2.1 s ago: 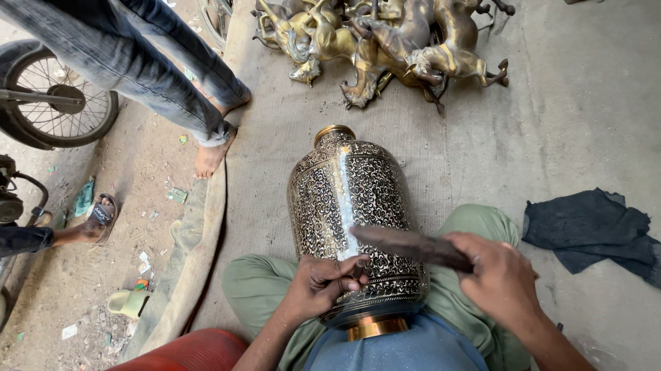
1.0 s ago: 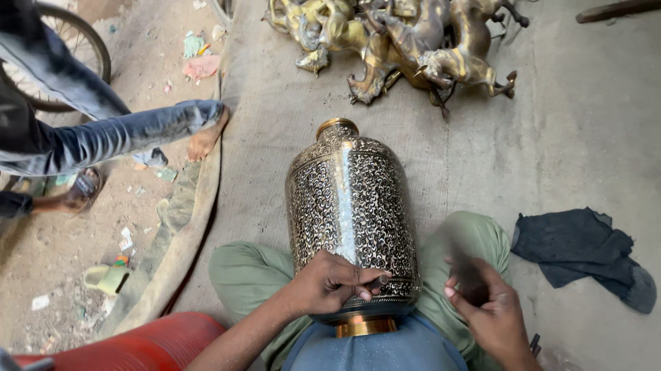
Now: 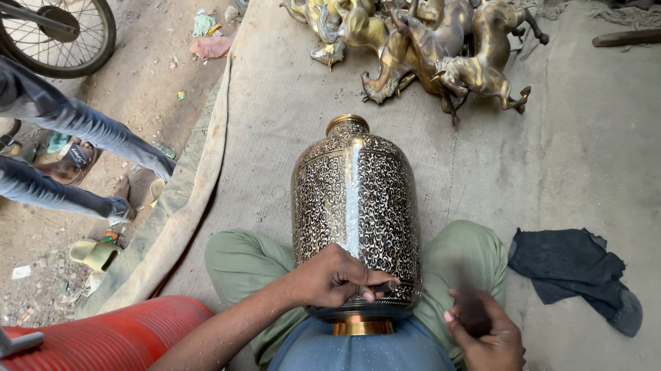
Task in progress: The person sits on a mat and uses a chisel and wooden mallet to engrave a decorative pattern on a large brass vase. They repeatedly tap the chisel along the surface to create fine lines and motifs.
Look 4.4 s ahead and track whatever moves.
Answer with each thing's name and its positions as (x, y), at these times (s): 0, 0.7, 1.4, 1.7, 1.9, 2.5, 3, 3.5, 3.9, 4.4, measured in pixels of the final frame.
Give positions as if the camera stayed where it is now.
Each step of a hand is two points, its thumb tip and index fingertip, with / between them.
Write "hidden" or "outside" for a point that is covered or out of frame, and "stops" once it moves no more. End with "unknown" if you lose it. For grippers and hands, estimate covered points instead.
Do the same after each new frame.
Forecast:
wooden stick mallet: (470, 299) (454, 295) (525, 274) (530, 270) (490, 278) (490, 281) (477, 298) (468, 293) (449, 284) (449, 291)
small metal chisel: (384, 288) (388, 284) (397, 284) (401, 281) (398, 283) (400, 286) (401, 285) (404, 284) (406, 283) (404, 289)
left hand: (358, 284)/(393, 280) (363, 283)/(397, 277) (374, 288)/(404, 277) (377, 287)/(407, 274) (380, 289)/(408, 276) (377, 290)/(401, 285) (379, 291)/(402, 283) (384, 294)/(401, 285) (383, 292)/(404, 285) (383, 296)/(413, 283)
right hand: (454, 314)/(463, 290) (458, 321)/(461, 294) (462, 300)/(481, 277) (472, 294)/(487, 268) (461, 302)/(468, 271) (461, 308)/(472, 277) (456, 310)/(464, 289) (456, 312)/(472, 291) (462, 314)/(466, 292) (461, 320)/(460, 304)

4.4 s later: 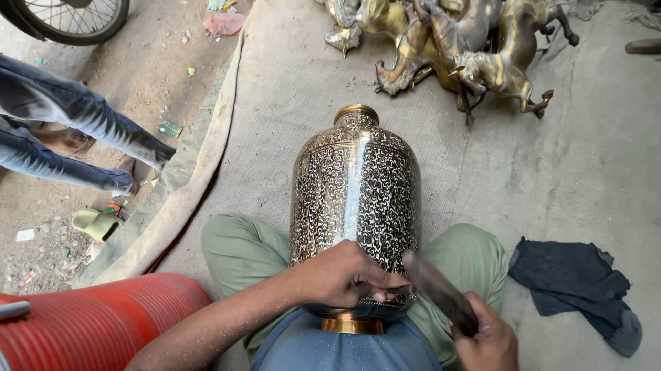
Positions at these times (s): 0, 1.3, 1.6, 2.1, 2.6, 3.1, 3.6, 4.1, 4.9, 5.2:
wooden stick mallet: (443, 295) (434, 310) (471, 316) (437, 312) (485, 313) (510, 291) (455, 287) (490, 299) (480, 311) (425, 309)
left hand: (375, 296)/(406, 286) (374, 298)/(398, 288) (373, 298)/(383, 297) (371, 295)/(402, 288) (375, 299)/(395, 292) (375, 291)/(407, 277) (368, 291)/(410, 281) (364, 291)/(408, 283) (367, 291)/(404, 287) (361, 289)/(399, 284)
right hand: (452, 325)/(452, 309) (448, 338)/(448, 310) (452, 323)/(464, 301) (453, 337)/(453, 311) (449, 325)/(460, 312) (453, 314)/(469, 287) (451, 310)/(469, 284) (441, 315)/(454, 289) (436, 320)/(448, 298) (439, 337)/(440, 308)

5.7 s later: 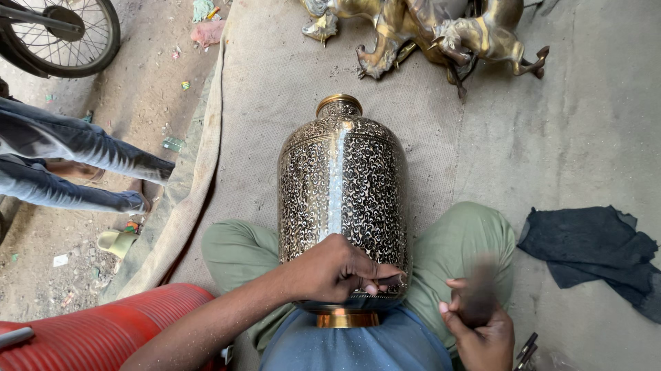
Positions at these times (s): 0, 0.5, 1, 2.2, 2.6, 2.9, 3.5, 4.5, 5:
wooden stick mallet: (479, 295) (505, 269) (435, 273) (465, 292) (484, 288) (424, 291) (513, 284) (429, 294) (476, 303)
left hand: (357, 283)/(386, 281) (362, 281)/(398, 269) (359, 285)/(406, 273) (356, 283)/(392, 278) (353, 281)/(391, 275) (349, 283)/(392, 275) (356, 282)/(395, 273) (351, 288)/(402, 283) (346, 285)/(396, 280)
right hand: (448, 305)/(457, 283) (452, 293)/(466, 268) (452, 302)/(462, 269) (426, 305)/(440, 286) (429, 307)/(440, 288) (433, 313)/(438, 288) (448, 296)/(465, 276) (425, 311)/(436, 293) (419, 311)/(432, 295)

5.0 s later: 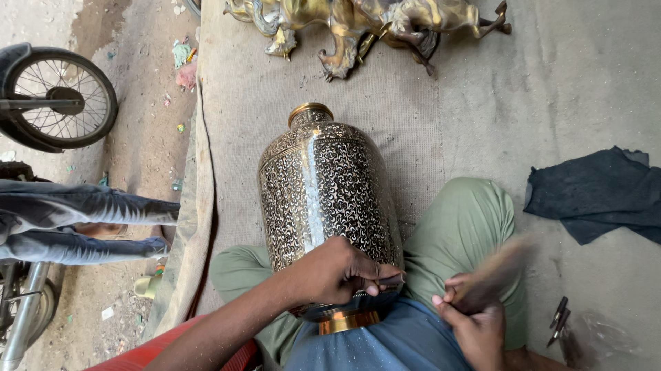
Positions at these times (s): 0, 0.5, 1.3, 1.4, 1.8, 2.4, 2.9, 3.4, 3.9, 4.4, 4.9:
wooden stick mallet: (492, 277) (446, 288) (455, 291) (463, 293) (481, 273) (420, 218) (419, 240) (486, 216) (379, 187) (316, 195) (340, 202)
small metal chisel: (390, 280) (392, 280) (391, 280) (391, 280) (395, 276) (267, 232) (254, 211) (277, 230) (328, 254) stops
left hand: (349, 286)/(397, 272) (356, 285)/(403, 273) (353, 283)/(403, 272) (351, 285)/(400, 272) (363, 287)/(405, 268) (264, 209)/(265, 203) (252, 199)/(243, 184) (286, 238)/(274, 216) (342, 264)/(321, 239) (342, 262)/(323, 243) (343, 262)/(328, 245)
right hand: (436, 296)/(446, 278) (437, 301)/(447, 283) (433, 306)/(440, 287) (432, 304)/(441, 290) (433, 299)/(443, 281) (396, 233)/(406, 234) (406, 241)/(390, 244) (458, 219)/(466, 213) (427, 190)/(392, 164) (361, 199)/(329, 176) (374, 189)/(337, 184)

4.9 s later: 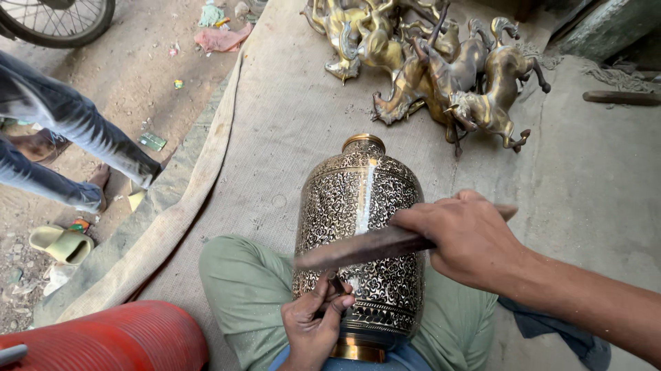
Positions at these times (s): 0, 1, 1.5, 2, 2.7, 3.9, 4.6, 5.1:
wooden stick mallet: (393, 241) (398, 249) (377, 225) (395, 218) (393, 248) (385, 277) (387, 275) (390, 263)
small metal chisel: (336, 283) (334, 286) (329, 282) (340, 291) (332, 295) (327, 300) (328, 297) (337, 290)
left hand: (347, 293)/(340, 273) (344, 297)/(338, 277) (341, 295)/(330, 266) (342, 300)/(342, 270) (338, 305)/(340, 278) (334, 307)/(339, 289) (332, 304)/(339, 295) (341, 300)/(347, 284)
right hand: (429, 242)/(397, 224) (432, 250)/(401, 230) (411, 247)/(394, 220) (438, 237)/(412, 200) (420, 277)/(402, 250) (431, 281)/(401, 257) (434, 284)/(407, 251) (432, 278)/(407, 254)

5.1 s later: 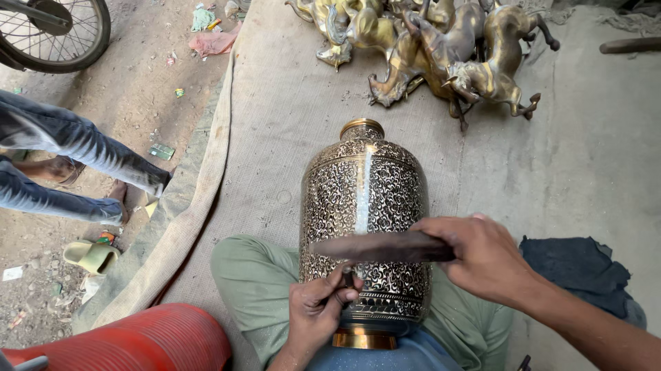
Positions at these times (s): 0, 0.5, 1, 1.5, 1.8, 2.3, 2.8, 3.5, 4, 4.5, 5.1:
wooden stick mallet: (398, 247) (438, 246) (458, 248) (412, 280) (425, 276) (467, 262) (414, 286) (461, 276) (426, 278) (407, 296) (420, 292)
small metal chisel: (347, 278) (369, 282) (361, 283) (358, 289) (360, 286) (360, 285) (354, 288) (367, 277) (375, 291) (365, 294) (354, 297)
left hand: (352, 288)/(356, 272) (350, 283)/(378, 271) (349, 286)/(370, 275) (346, 287)/(369, 279) (347, 287)/(366, 286) (348, 284)/(363, 289) (348, 283)/(369, 277) (355, 283)/(373, 274) (356, 291)/(385, 281) (345, 294)/(373, 286) (337, 298)/(362, 295)
right hand: (441, 258)/(414, 237) (454, 272)/(460, 240) (437, 290)/(437, 259) (455, 297)/(433, 267) (443, 302)/(440, 267) (440, 298)/(447, 270) (461, 305)/(442, 277) (436, 287)/(438, 259) (453, 314)/(454, 281) (454, 315)/(436, 278) (444, 317)/(439, 281)

